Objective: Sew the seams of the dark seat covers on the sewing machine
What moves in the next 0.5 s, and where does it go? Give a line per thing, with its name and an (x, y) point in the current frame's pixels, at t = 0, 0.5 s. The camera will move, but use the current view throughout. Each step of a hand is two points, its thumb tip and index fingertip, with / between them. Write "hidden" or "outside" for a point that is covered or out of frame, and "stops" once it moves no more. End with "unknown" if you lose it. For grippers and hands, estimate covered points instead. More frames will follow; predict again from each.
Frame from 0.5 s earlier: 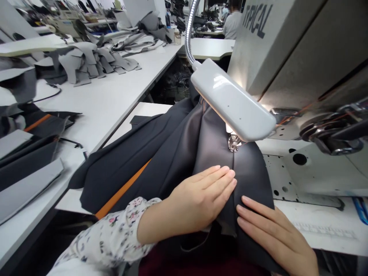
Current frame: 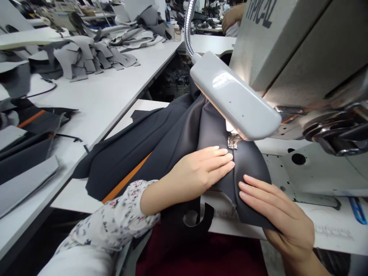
dark seat cover with orange stripe: (176, 150) (174, 138)
left hand: (223, 171)/(235, 165) (213, 162)/(227, 168)
right hand: (264, 214)/(241, 197) (255, 182)/(239, 174)

